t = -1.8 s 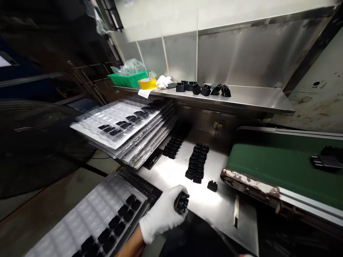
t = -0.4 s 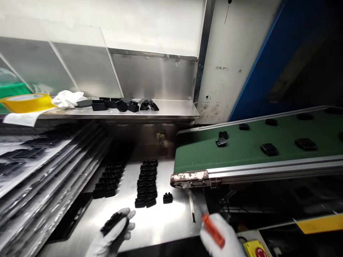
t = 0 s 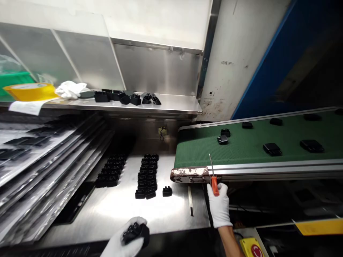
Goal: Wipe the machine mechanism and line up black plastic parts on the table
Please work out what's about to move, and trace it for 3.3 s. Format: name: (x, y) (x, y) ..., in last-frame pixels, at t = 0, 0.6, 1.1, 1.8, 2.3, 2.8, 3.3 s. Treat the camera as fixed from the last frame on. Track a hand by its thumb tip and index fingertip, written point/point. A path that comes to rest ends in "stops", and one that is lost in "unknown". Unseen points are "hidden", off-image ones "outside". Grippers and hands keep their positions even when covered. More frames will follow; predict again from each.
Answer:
black plastic part: (136, 234) outside outside outside hidden hidden hidden
black plastic part: (167, 191) (167, 191) (167, 191) (167, 191) (167, 191) (155, 203) outside
left hand: (149, 226)/(146, 226) outside outside/(117, 242) outside/(142, 256) outside outside/(126, 252) outside
right hand: (209, 182)/(216, 185) outside outside outside (169, 231)/(171, 226) (147, 215)/(149, 209) outside

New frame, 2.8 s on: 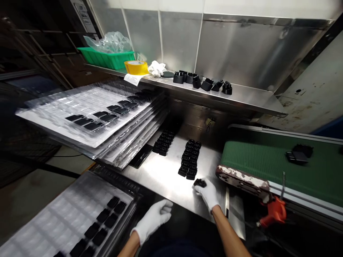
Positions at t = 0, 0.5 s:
black plastic part: (200, 183) (193, 226)
left hand: (170, 218)/(172, 206) (199, 231)/(197, 221)
right hand: (193, 190)/(194, 185) (193, 240)/(192, 219)

